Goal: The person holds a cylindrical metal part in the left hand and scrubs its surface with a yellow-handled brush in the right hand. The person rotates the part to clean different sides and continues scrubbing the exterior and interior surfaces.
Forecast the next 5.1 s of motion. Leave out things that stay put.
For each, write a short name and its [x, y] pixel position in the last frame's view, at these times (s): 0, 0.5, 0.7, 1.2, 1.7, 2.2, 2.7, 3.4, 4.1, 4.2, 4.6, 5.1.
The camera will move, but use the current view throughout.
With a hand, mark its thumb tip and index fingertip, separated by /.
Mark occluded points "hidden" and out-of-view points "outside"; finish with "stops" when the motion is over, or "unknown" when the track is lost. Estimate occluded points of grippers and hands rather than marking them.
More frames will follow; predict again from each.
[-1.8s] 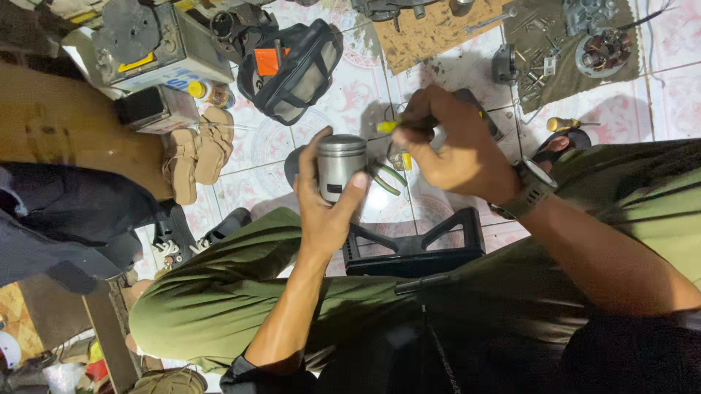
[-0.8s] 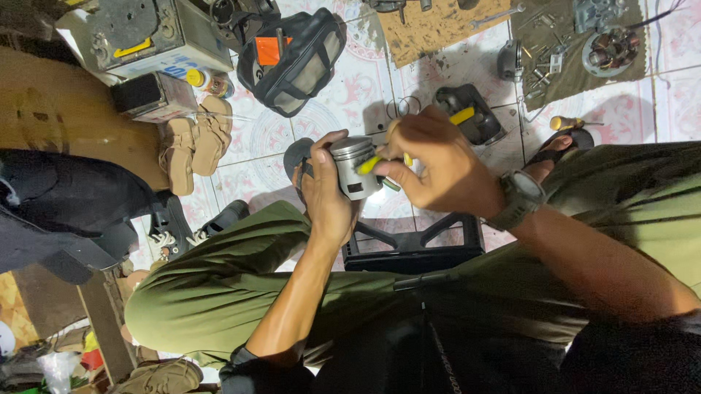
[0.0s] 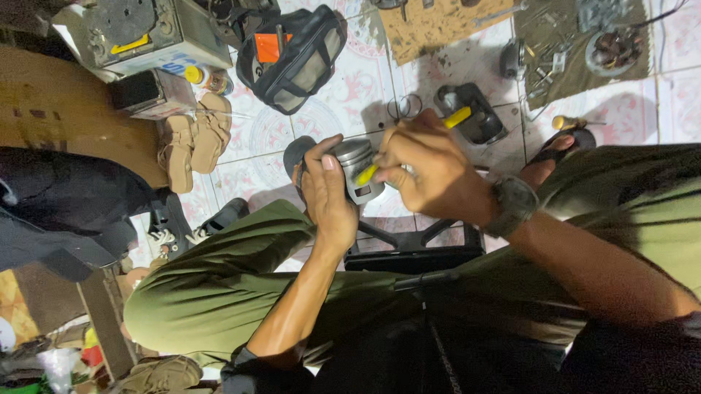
yellow-handled brush: [368, 174] [366, 175] [376, 159] [379, 153] [372, 166] [363, 184] [363, 189] [379, 162] [368, 176] [378, 157] [365, 177] [365, 177]

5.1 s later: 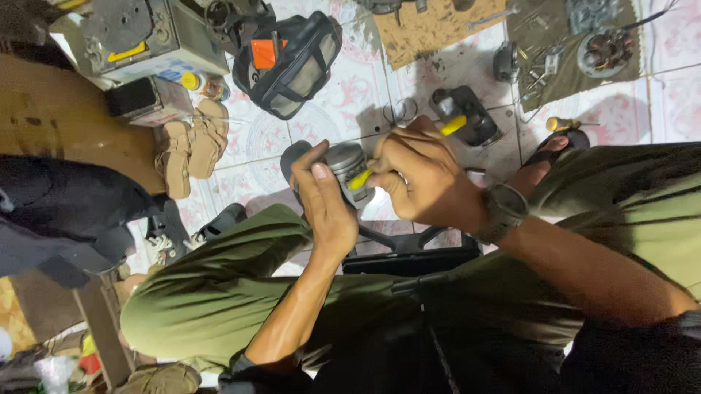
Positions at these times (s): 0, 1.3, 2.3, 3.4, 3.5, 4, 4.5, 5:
yellow-handled brush: [360, 180] [359, 176] [366, 169] [355, 192] [369, 172] [386, 139] [373, 159] [377, 158]
left hand: [313, 172]/[321, 146] [311, 170]/[320, 145] [303, 174]/[314, 146] [302, 174]/[314, 146] [301, 172]/[313, 145] [296, 158]/[334, 133] [302, 154]/[337, 129] [294, 159]/[339, 140]
right hand: [366, 180]/[389, 172] [367, 175]/[390, 172] [371, 174]/[395, 169] [363, 189]/[385, 184] [370, 184]/[391, 179] [401, 152]/[416, 143] [383, 155]/[402, 149] [372, 163]/[394, 151]

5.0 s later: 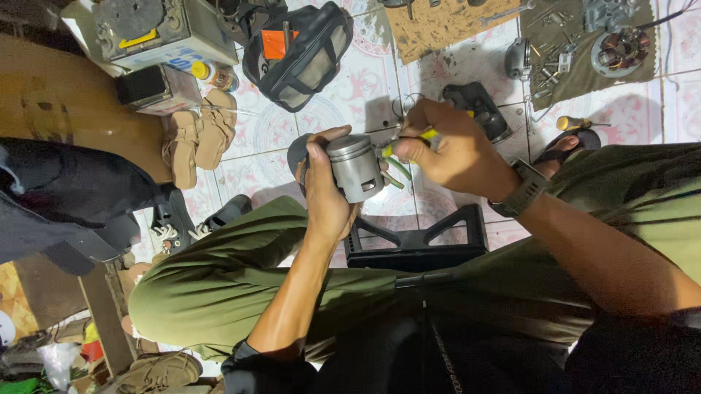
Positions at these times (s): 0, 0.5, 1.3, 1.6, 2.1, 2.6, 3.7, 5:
yellow-handled brush: [389, 150] [382, 170] [383, 167] [379, 170] [382, 165] [379, 166] [367, 179] [371, 174]
left hand: [307, 148]/[351, 131] [310, 154]/[346, 135] [318, 160]/[341, 139] [318, 158]/[339, 137] [320, 158]/[341, 138] [319, 161]/[340, 140] [319, 159]/[340, 138] [325, 160]/[340, 139]
right hand: [385, 155]/[406, 144] [380, 168]/[398, 154] [379, 167]/[403, 161] [380, 168]/[405, 162] [383, 165]/[408, 156] [383, 163]/[405, 156] [377, 171]/[402, 165] [376, 168]/[402, 161]

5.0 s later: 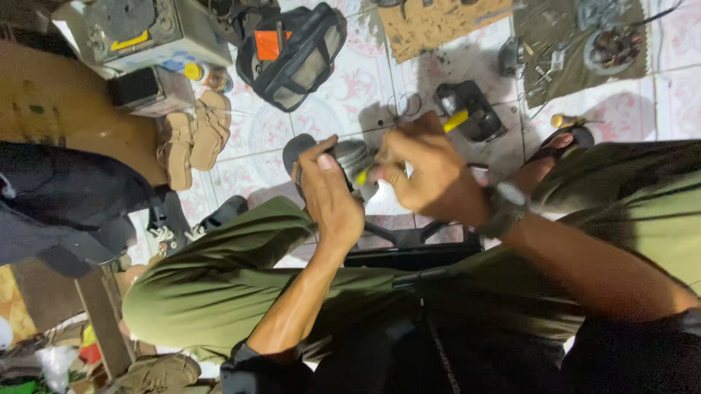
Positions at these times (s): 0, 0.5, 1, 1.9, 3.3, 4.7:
yellow-handled brush: [363, 177] [358, 183] [361, 180] [376, 158] [363, 180] [363, 186]
left hand: [316, 164]/[331, 143] [317, 166]/[331, 146] [316, 164]/[331, 144] [307, 163]/[336, 144] [297, 162]/[328, 139] [296, 163]/[331, 141]
right hand: [368, 171]/[393, 164] [364, 179]/[389, 172] [368, 169]/[390, 167] [376, 157]/[398, 152] [368, 173]/[394, 167] [368, 178]/[395, 173]

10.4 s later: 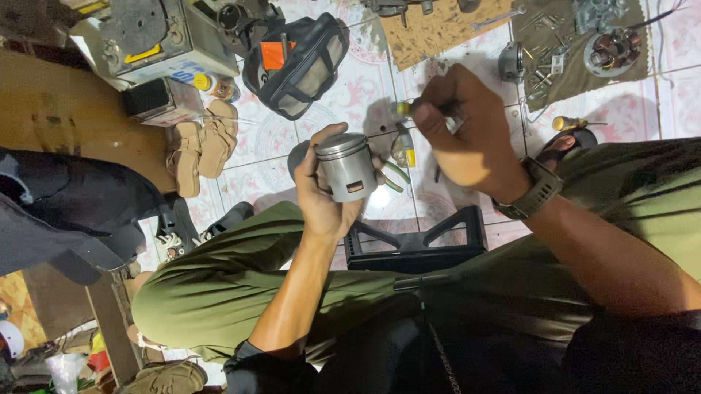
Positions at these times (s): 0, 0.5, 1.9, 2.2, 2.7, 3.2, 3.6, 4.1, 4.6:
silver metal piston: [346, 167] [350, 163] [354, 165] [356, 166] [359, 158] [355, 171] stops
yellow-handled brush: [403, 108] [381, 149] [376, 155] [370, 168] [386, 153] [372, 183] [367, 189] [366, 188] [364, 194]
left hand: [313, 149]/[342, 128] [316, 146]/[347, 125] [312, 157]/[335, 130] [316, 154]/[340, 131] [336, 148]/[357, 124] [321, 143]/[357, 148] [341, 159]/[355, 146] [339, 150]/[345, 161] [338, 150]/[348, 163]
right hand: [419, 107]/[430, 110] [393, 150]/[410, 142] [381, 152]/[402, 144] [381, 159]/[402, 152] [392, 151]/[419, 141] [371, 175]/[406, 165] [383, 143]/[397, 145] [372, 180]/[397, 170] [374, 190]/[390, 182]

